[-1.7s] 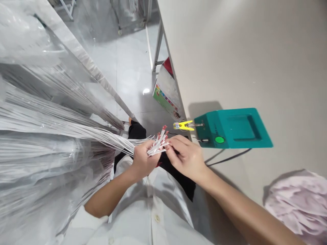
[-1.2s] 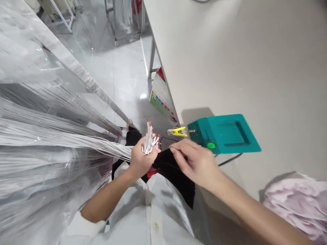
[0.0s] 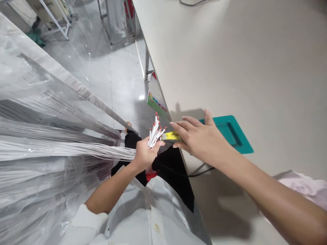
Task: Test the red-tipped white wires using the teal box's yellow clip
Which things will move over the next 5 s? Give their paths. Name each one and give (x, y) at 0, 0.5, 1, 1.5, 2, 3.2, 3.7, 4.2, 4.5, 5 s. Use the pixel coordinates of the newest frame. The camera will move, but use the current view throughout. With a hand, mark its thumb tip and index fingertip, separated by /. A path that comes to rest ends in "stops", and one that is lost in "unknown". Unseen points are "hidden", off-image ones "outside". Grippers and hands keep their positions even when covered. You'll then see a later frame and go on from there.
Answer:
bundle of red-tipped white wires: (151, 140) (141, 145) (140, 155) (145, 155) (129, 149) (137, 156) (138, 156) (133, 155) stops
left hand: (163, 142)/(160, 135) (155, 144)/(154, 135) (154, 158)/(158, 151) (157, 160)/(156, 162) (142, 146)/(145, 144) (150, 156)/(152, 162) (149, 157)/(151, 165) (149, 159)/(150, 168) (149, 156)/(151, 164) (149, 157)/(151, 161)
right hand: (176, 138)/(171, 127) (168, 148)/(165, 139) (154, 152)/(152, 159) (155, 152)/(153, 154) (155, 153)/(155, 161) (155, 153)/(155, 158) (158, 155)/(154, 151) (153, 160)/(151, 161) (153, 156)/(150, 157) (155, 156)/(150, 155)

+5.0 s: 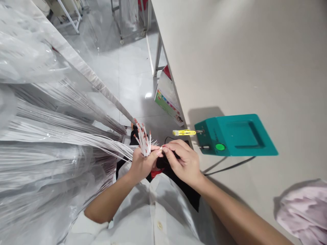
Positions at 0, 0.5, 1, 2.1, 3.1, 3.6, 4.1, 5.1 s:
bundle of red-tipped white wires: (145, 147) (145, 147) (148, 152) (153, 136) (160, 133) (156, 134) (161, 136) (160, 130)
left hand: (161, 150)/(162, 155) (159, 150)/(159, 156) (159, 153)/(160, 155) (169, 139)/(166, 129) (176, 135)/(172, 125) (172, 136)/(168, 125) (177, 140)/(174, 127) (175, 133)/(171, 123)
right hand: (166, 150)/(162, 149) (168, 153)/(161, 149) (167, 152)/(163, 153) (194, 132)/(187, 127) (190, 131)/(190, 127) (187, 133)/(187, 124) (181, 131)/(177, 127) (185, 130)/(194, 134)

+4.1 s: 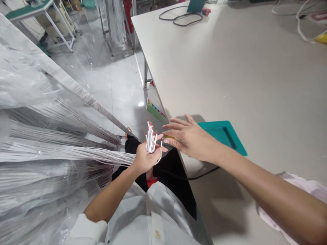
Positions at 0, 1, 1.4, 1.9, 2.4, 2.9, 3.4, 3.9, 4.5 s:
bundle of red-tipped white wires: (150, 145) (149, 140) (152, 140) (147, 144) (139, 160) (134, 162) (137, 161) stops
left hand: (164, 148)/(161, 136) (162, 142)/(159, 132) (163, 143)/(160, 133) (159, 146)/(157, 137) (154, 160)/(153, 147) (148, 162)/(147, 148) stops
right hand: (166, 140)/(163, 136) (171, 138)/(178, 142) (175, 140)/(173, 137) (168, 144)/(165, 132) (154, 152)/(152, 159) (157, 152)/(153, 152) (151, 155)/(150, 161) (153, 153)/(151, 155) (154, 153)/(151, 154)

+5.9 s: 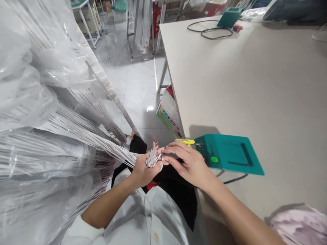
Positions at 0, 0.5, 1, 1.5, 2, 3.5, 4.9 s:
bundle of red-tipped white wires: (151, 159) (150, 159) (152, 159) (158, 142) (163, 140) (145, 157) (151, 153)
left hand: (163, 162)/(164, 150) (163, 162)/(165, 153) (163, 162)/(165, 152) (170, 146)/(168, 137) (176, 144)/(174, 135) (160, 170)/(168, 156) (163, 155)/(166, 156)
right hand: (169, 156)/(165, 153) (173, 153)/(172, 154) (167, 156)/(166, 161) (191, 142)/(189, 143) (187, 142)/(191, 145) (165, 164)/(165, 170) (162, 159)/(159, 163)

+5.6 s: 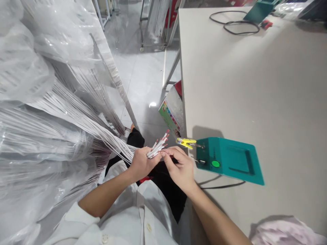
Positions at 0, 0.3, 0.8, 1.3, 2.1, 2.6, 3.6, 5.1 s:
bundle of red-tipped white wires: (152, 152) (149, 151) (148, 151) (143, 149) (147, 151) (149, 151) (145, 148) (150, 156)
left hand: (161, 154)/(156, 161) (162, 154)/(164, 158) (162, 155)/(161, 163) (161, 156)/(162, 162) (159, 153)/(161, 159) (162, 154)/(163, 157) (160, 153)/(160, 156) unknown
right hand: (164, 153)/(161, 154) (164, 151)/(161, 153) (167, 153)/(164, 146) (161, 155)/(159, 154) (164, 156)/(162, 153) (164, 151)/(162, 152) (166, 152)/(163, 149) (167, 155)/(165, 158)

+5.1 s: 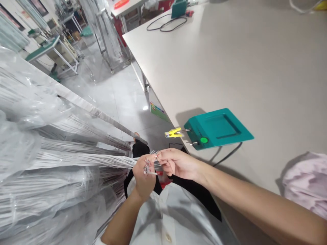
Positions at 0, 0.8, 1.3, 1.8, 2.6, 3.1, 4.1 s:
bundle of red-tipped white wires: (145, 165) (149, 167) (149, 150) (151, 138) (153, 138) (158, 139) (147, 149)
right hand: (157, 157)/(159, 160) (156, 157)/(162, 162) (176, 144)/(171, 140) (182, 131)/(181, 135) (183, 131)/(182, 135) (180, 133)/(180, 133) (157, 149)/(158, 153)

